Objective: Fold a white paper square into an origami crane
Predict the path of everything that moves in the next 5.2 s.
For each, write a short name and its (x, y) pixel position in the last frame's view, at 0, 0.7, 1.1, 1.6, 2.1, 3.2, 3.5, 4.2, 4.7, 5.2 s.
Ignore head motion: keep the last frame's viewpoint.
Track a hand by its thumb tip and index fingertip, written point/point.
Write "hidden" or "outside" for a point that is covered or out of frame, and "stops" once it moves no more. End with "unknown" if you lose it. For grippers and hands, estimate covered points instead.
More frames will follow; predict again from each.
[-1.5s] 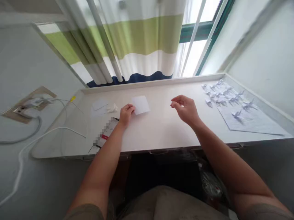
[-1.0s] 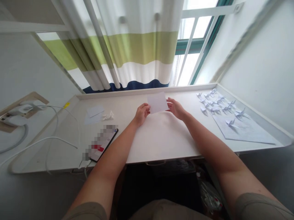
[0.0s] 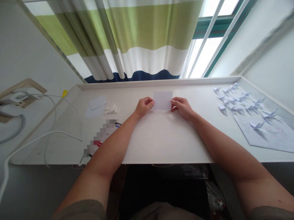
white paper square: (162, 101) (168, 100) (164, 104) (164, 108) (164, 108) (165, 112) (163, 113) (166, 113) (165, 112) (165, 110)
left hand: (156, 102)/(153, 104) (160, 102)/(158, 105) (159, 105)/(154, 108) (160, 107)/(155, 110) (159, 108)/(155, 111) (161, 114)/(157, 113) (159, 116)/(155, 113) (163, 115)/(157, 113) (161, 113)/(155, 112) (162, 112)/(155, 111)
right hand: (169, 101)/(171, 104) (171, 101)/(174, 104) (169, 106)/(172, 108) (169, 107)/(172, 108) (169, 109)/(173, 109) (170, 110)/(173, 110) (169, 110)/(173, 111) (172, 110)/(174, 111) (171, 111)/(174, 112) (172, 114)/(174, 111)

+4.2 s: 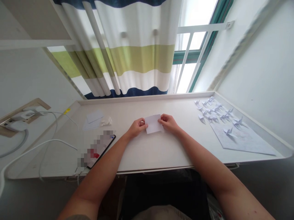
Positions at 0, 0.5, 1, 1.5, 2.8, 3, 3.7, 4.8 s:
right hand: (158, 121)/(161, 121) (157, 122)/(160, 123) (158, 124)/(160, 122) (158, 124)/(160, 123) (159, 123)/(158, 121) (159, 122)/(158, 120) (157, 123)/(159, 121) (154, 122)/(154, 123)

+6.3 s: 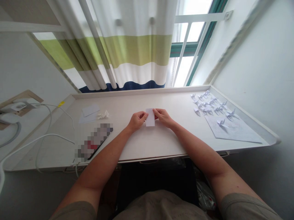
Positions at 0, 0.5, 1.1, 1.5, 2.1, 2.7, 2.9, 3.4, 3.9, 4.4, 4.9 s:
white paper square: (150, 117) (149, 116) (147, 114) (150, 111) (150, 111) (148, 112) (148, 111) (147, 110) (152, 116) (151, 118) (150, 117)
right hand: (152, 109)/(152, 116) (149, 112)/(153, 119) (148, 114)/(153, 120) (150, 112)/(151, 118) (150, 112)/(150, 118) (149, 114)/(150, 120) (149, 114)/(150, 119) (148, 116)/(153, 122) (153, 109)/(154, 119) (155, 107)/(154, 114) (153, 109)/(153, 114)

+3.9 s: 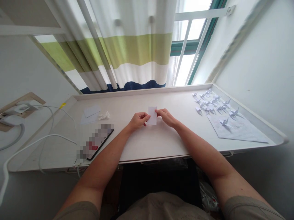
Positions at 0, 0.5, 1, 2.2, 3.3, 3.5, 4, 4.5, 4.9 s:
left hand: (152, 116)/(149, 120) (152, 118)/(148, 122) (151, 115)/(149, 120) (149, 111)/(145, 113) (152, 114)/(149, 113) (150, 113)/(149, 114) (151, 116)/(150, 117) stops
right hand: (153, 109)/(155, 119) (155, 106)/(154, 114) (154, 108)/(154, 114) (154, 109)/(155, 112) (152, 110)/(153, 112) (152, 111)/(154, 113) (153, 109)/(154, 114) (155, 107)/(155, 114) (153, 109)/(155, 117)

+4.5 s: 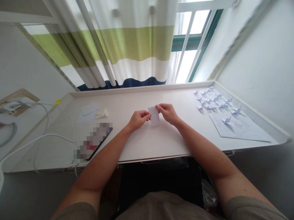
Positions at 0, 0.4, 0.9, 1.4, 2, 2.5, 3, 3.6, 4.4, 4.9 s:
white paper square: (154, 116) (152, 114) (151, 112) (149, 110) (147, 107) (148, 108) (150, 109) stops
left hand: (152, 116)/(152, 117) (151, 114)/(150, 116) (151, 114)/(149, 116) (149, 111)/(147, 115) (150, 113)/(148, 118) (149, 112)/(150, 115) (155, 115)/(146, 121) (149, 111)/(146, 111) (147, 110)/(143, 111) (150, 113)/(148, 113)
right hand: (155, 105)/(156, 112) (154, 108)/(156, 115) (152, 109)/(155, 116) (150, 113)/(152, 120) (150, 113)/(154, 120) (151, 115)/(155, 120) (148, 112)/(151, 115) (156, 109)/(154, 110) (154, 111)/(153, 110) (152, 111)/(153, 109)

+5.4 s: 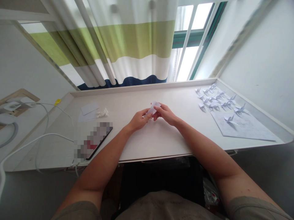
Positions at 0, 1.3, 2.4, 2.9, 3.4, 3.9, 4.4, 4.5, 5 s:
left hand: (153, 113)/(155, 113) (148, 108)/(146, 109) (146, 109)/(142, 102) (148, 113)/(148, 109) (147, 113)/(148, 111) (151, 115)/(151, 113) (150, 114)/(150, 115) (150, 114)/(150, 115) (151, 111)/(149, 111)
right hand: (153, 106)/(152, 109) (154, 107)/(157, 109) (154, 109)/(156, 105) (153, 113)/(153, 112) (155, 112)/(153, 111) (153, 114)/(152, 114) (153, 114)/(152, 116) (153, 114)/(152, 116) (154, 109)/(154, 111)

